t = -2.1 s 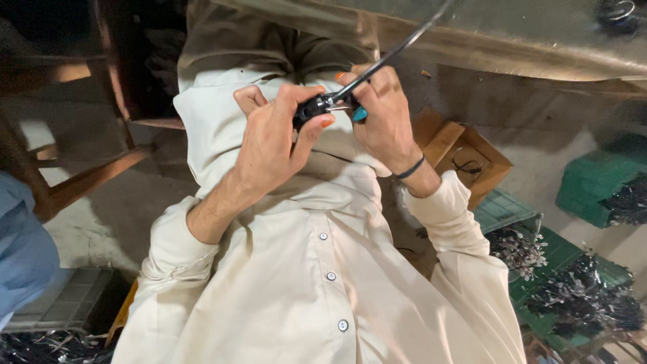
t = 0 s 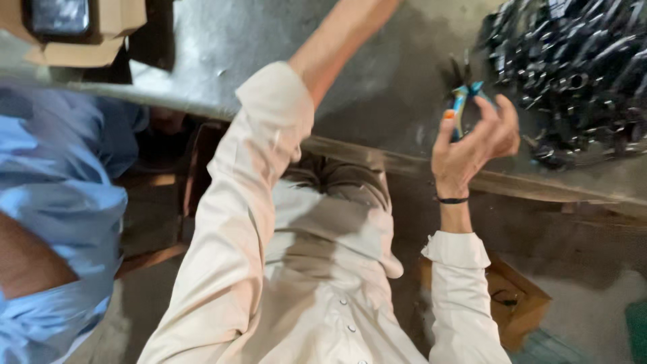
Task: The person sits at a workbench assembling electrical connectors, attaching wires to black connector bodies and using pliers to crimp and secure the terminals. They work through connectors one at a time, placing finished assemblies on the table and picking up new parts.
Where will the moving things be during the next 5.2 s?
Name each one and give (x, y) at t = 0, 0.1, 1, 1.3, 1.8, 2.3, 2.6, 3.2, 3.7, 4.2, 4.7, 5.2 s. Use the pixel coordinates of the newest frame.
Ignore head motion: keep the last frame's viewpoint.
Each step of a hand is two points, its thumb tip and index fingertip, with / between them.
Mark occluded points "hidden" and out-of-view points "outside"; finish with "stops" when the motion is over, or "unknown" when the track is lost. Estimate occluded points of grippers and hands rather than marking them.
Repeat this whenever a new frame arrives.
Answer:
black connector with cable: hidden hidden (285, 119) (287, 118) (301, 134) (312, 138) (331, 156) (364, 191) (366, 220) (360, 219) (356, 207) (378, 189)
right hand: (448, 112)/(480, 99) (449, 117)/(489, 110) (322, 225)/(337, 226) (353, 216)/(360, 219) (378, 220)/(384, 218) (350, 250)/(365, 258) (425, 234)/(449, 236) (359, 193)/(364, 187) (368, 227)/(360, 214) (354, 225)/(349, 208) (356, 225)/(352, 208) (375, 195)/(372, 184)

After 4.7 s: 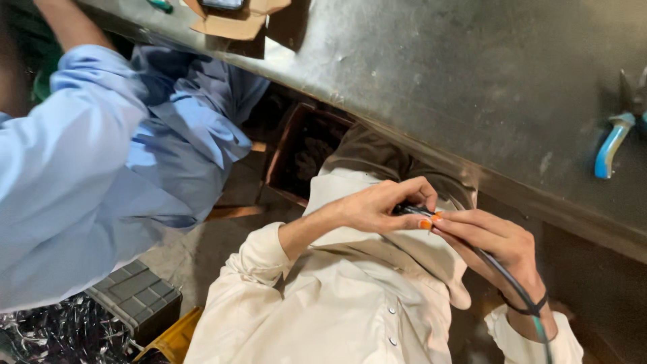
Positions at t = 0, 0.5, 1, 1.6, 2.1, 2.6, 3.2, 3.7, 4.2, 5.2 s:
blue-handled pliers: (627, 123) (627, 123) (627, 123) (450, 218) (455, 210) (443, 214) (439, 218) (448, 222) stops
black connector with cable: (450, 224) (476, 211) (474, 196) (435, 143) (446, 200) (431, 175) (432, 175) (440, 182) (447, 205) (443, 186)
left hand: (423, 226)/(427, 207) (461, 198)/(471, 224) (435, 211)/(453, 176) (414, 167)/(408, 147) (419, 213)/(419, 194) (415, 193)/(405, 175) (413, 193)/(407, 173) (418, 201)/(412, 181) (423, 222)/(421, 200) (424, 206)/(418, 183)
right hand: (445, 243)/(446, 225) (470, 216)/(470, 203) (459, 203)/(458, 197) (453, 243)/(451, 219) (444, 202)/(460, 204) (433, 217)/(439, 194) (428, 218)/(440, 203) (436, 223)/(446, 203) (438, 223)/(444, 202) (440, 228)/(452, 210)

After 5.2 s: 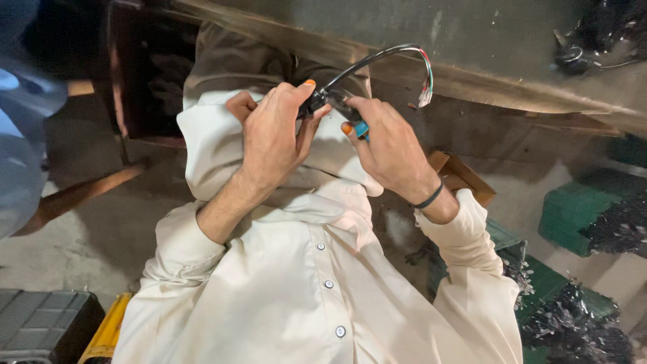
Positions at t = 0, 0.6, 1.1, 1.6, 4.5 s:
blue-handled pliers: (357, 123) (444, 25) outside stops
left hand: (324, 108)/(311, 82) outside unknown
right hand: (346, 127)/(354, 103) (461, 15)/outside (463, 4)/outside (473, 5)/outside outside

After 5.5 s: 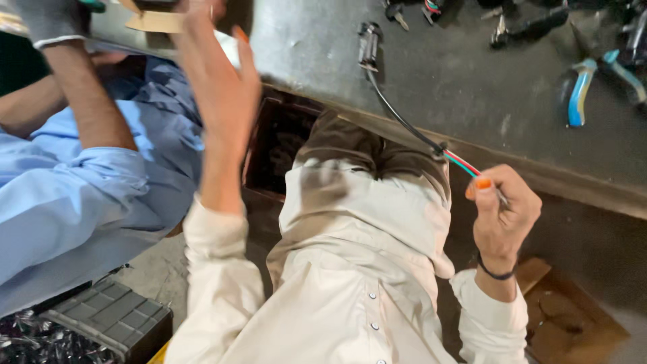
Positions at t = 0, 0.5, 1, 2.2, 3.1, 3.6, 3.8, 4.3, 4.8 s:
blue-handled pliers: (596, 66) (596, 66) (596, 66) (596, 66) (596, 66) (596, 66) (596, 66) (619, 79) (421, 183)
black connector with cable: (380, 95) (376, 95) (374, 96) (449, 174) (429, 186) (445, 182) (446, 169) (412, 152) (407, 139)
right hand: (481, 179)/(475, 187) (457, 193)/(449, 201) (447, 186)/(450, 194) (433, 177)/(432, 165) (413, 188)/(414, 176) (439, 172)/(436, 161) (433, 174)/(434, 170) (534, 107)/(538, 106) (419, 226)/(416, 193)

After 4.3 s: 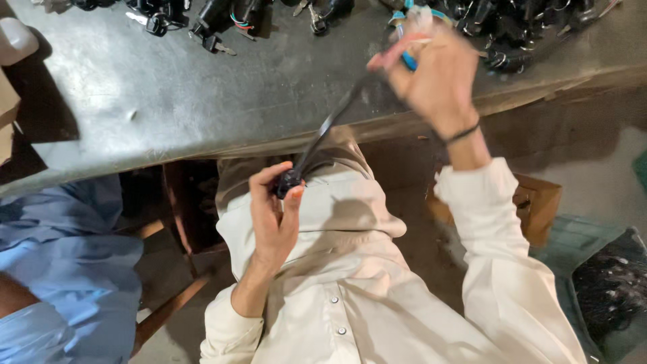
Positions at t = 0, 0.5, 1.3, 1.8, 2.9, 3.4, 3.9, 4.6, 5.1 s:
blue-handled pliers: (409, 30) (308, 183) (274, 197) (292, 199) (306, 201) (361, 113) (411, 32) (405, 24) (405, 24)
black connector with cable: (308, 154) (297, 146) (292, 164) (295, 166) (298, 175) hidden hidden hidden hidden
black connector with cable: hidden hidden hidden hidden hidden hidden hidden (328, 66) (347, 100)
left hand: (298, 187)/(285, 164) (292, 177)/(278, 159) (293, 189)/(273, 179) (296, 189)/(275, 177) (304, 201)/(284, 191) unknown
right hand: (384, 65)/(386, 63) (355, 210)/(338, 183) (320, 197)/(310, 179) (320, 201)/(318, 184) (328, 203)/(322, 186) (395, 87)/(404, 57) (393, 62)/(421, 22) (339, 90)/(321, 82) (382, 96)/(374, 87)

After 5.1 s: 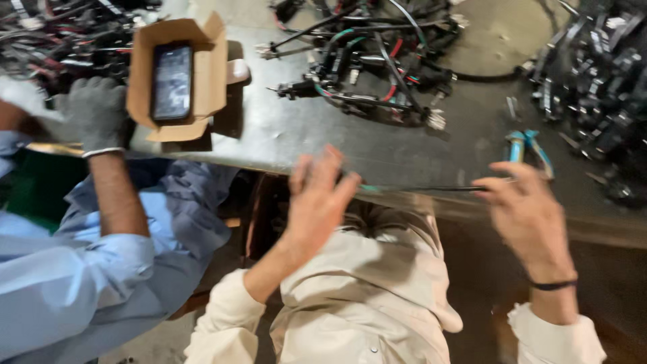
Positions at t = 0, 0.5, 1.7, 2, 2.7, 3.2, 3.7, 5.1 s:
black connector with cable: (445, 188) (334, 182) (417, 229) (424, 213) (410, 245) (413, 249) (420, 247) (410, 232)
left hand: (345, 190)/(357, 177) (371, 222)/(374, 215) (389, 239)/(388, 218) (380, 237)/(393, 229) (380, 237)/(378, 222) (386, 245)/(384, 227) stops
right hand: (481, 195)/(475, 184) (389, 270)/(402, 267) (398, 231)/(399, 221) (408, 217)/(405, 211) (400, 248)/(396, 230) (397, 252)/(393, 239) (401, 251)/(398, 239) (398, 253)/(391, 238)

